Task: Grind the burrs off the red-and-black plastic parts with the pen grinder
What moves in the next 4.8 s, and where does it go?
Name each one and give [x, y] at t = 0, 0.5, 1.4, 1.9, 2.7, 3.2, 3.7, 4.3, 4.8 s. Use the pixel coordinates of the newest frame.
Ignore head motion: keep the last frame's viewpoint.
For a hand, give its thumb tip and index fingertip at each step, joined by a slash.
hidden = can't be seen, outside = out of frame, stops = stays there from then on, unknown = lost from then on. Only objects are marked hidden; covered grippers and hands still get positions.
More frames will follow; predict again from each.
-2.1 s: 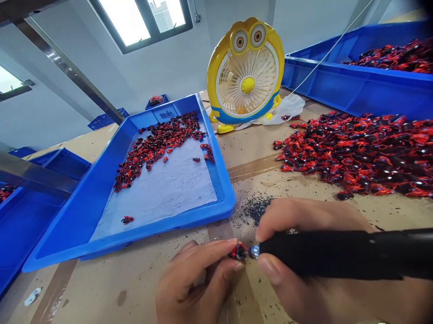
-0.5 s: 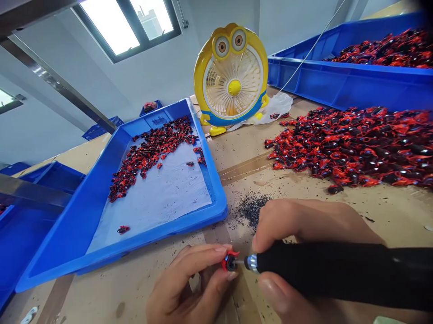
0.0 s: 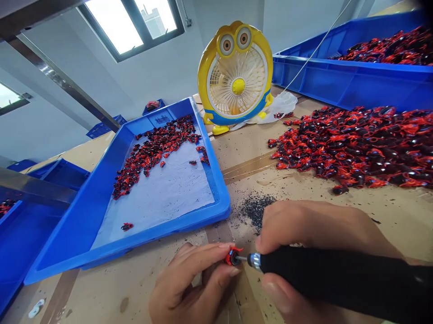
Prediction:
black pen grinder: [325, 274] [326, 270] [340, 261] [337, 266] [326, 271] [325, 264] [326, 268] [315, 254] [314, 255]
red-and-black plastic part: [232, 257] [229, 257] [220, 258] [224, 258] [230, 259] [232, 260] [233, 260] [235, 261] [237, 260]
right hand: [256, 263]/[270, 261] [256, 270]/[264, 258] [294, 261]/[282, 242] unknown

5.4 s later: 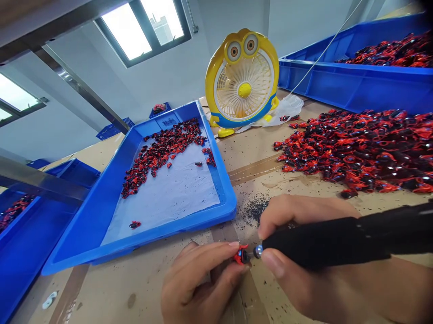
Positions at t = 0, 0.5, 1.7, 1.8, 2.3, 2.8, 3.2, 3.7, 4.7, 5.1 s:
black pen grinder: [319, 243] [319, 240] [321, 245] [327, 247] [324, 245] [316, 244] [323, 242] [341, 232] hidden [363, 180]
red-and-black plastic part: [241, 256] [241, 255] [240, 257] [239, 255] [240, 255] [242, 258] [241, 256] [234, 255] [265, 153] hidden
left hand: [234, 257]/[238, 250] [235, 257]/[238, 249] [238, 258]/[238, 249] [237, 257]/[238, 249] [235, 257]/[237, 248] [242, 261]/[241, 251] [243, 262]/[240, 249] [234, 254]/[235, 241] [261, 155]/[271, 150] [317, 112]/[308, 108]
right hand: [264, 243]/[266, 245] [263, 245]/[265, 247] [270, 244]/[275, 248] [275, 238]/[275, 243] [273, 236]/[270, 241] [264, 246]/[267, 247] [273, 238]/[273, 242] [299, 234]/[289, 229] unknown

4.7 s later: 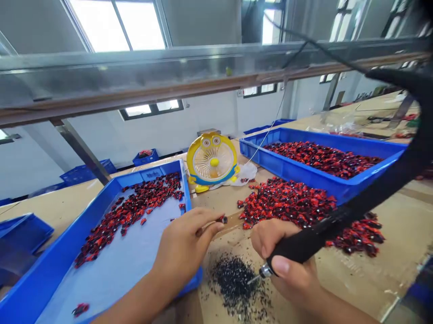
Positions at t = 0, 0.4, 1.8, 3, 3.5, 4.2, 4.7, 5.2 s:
black pen grinder: [298, 248] [264, 246] hidden outside outside stops
red-and-black plastic part: hidden hidden [164, 320] outside outside stops
left hand: [219, 222]/[226, 217] [259, 186]/[255, 181] [177, 320]/[170, 313] outside outside outside stops
right hand: [268, 253]/[263, 259] [247, 259]/[242, 256] unknown

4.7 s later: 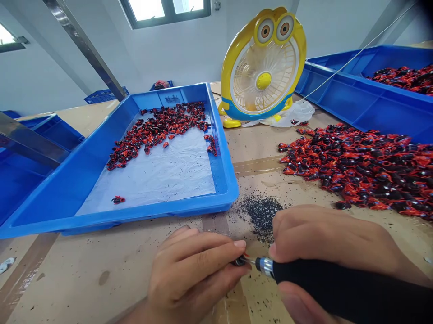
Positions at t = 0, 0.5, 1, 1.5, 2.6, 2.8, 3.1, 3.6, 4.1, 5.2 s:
black pen grinder: [332, 286] [331, 284] [327, 286] [329, 280] [322, 286] [332, 281] [330, 278] [334, 277] [347, 271] hidden
left hand: [246, 264]/[243, 248] [244, 263]/[242, 249] [246, 265]/[245, 250] [246, 265]/[243, 250] [248, 265]/[245, 250] [248, 266]/[244, 249] [248, 268]/[244, 251] [246, 263]/[241, 250] [247, 265]/[241, 248] [252, 282]/[233, 256]
right hand: [268, 279]/[273, 266] [260, 270]/[274, 266] [264, 278]/[277, 271] [265, 272]/[281, 263] [251, 279]/[273, 271] [265, 266]/[281, 265] [262, 268]/[274, 260] [243, 301]/[265, 253] [282, 280]/[288, 254] unknown

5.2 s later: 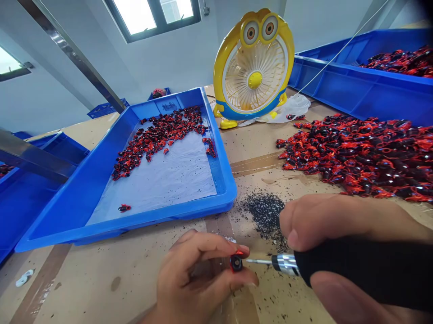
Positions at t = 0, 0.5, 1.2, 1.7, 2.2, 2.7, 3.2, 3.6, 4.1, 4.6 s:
black pen grinder: hidden [341, 269] [333, 274] [323, 271] [328, 267] [327, 281] [343, 279] [361, 276] [360, 276] [329, 256]
red-and-black plastic part: [237, 261] [240, 261] [241, 260] [243, 263] [245, 266] [241, 265] [239, 264] [242, 269] [244, 270] [228, 238]
left hand: [254, 278]/[234, 254] [259, 269]/[244, 252] [255, 263]/[249, 247] [255, 270]/[246, 251] [263, 276]/[252, 254] [258, 275]/[248, 251] [255, 276]/[243, 254] [264, 287]/[249, 257] [257, 284]/[257, 260] [229, 242]/[242, 238]

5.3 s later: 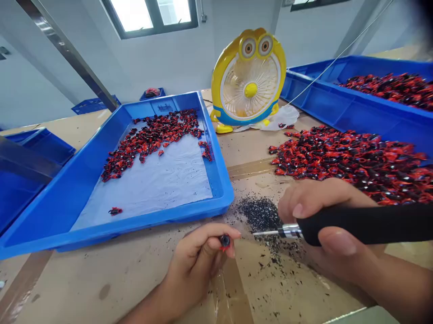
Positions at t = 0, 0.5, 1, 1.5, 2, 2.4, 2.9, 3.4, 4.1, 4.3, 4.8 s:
black pen grinder: [352, 226] [356, 275] [375, 271] [391, 295] [372, 285] [361, 280] [355, 290] [351, 287] [349, 292] [347, 292] [335, 284]
red-and-black plastic part: [225, 241] [232, 247] [223, 246] [227, 244] [211, 247] [211, 242] [221, 238] [227, 252] [234, 258] stops
left hand: [223, 241]/[242, 239] [228, 251]/[248, 239] [222, 245]/[233, 245] [225, 245]/[232, 237] [208, 249]/[221, 239] [202, 240]/[223, 237] [213, 234]/[225, 219] [219, 245]/[235, 245] [233, 259]/[243, 253] [229, 257]/[240, 252] [227, 253]/[241, 251]
right hand: [323, 243]/[306, 221] [320, 282]/[295, 250] [330, 284]/[300, 246] [321, 297]/[308, 258] [331, 318]/[305, 265] [301, 296]/[303, 260] [300, 308]/[296, 265] [305, 303]/[299, 260] [281, 293]/[297, 269] [281, 300]/[295, 269] [273, 272]/[285, 264]

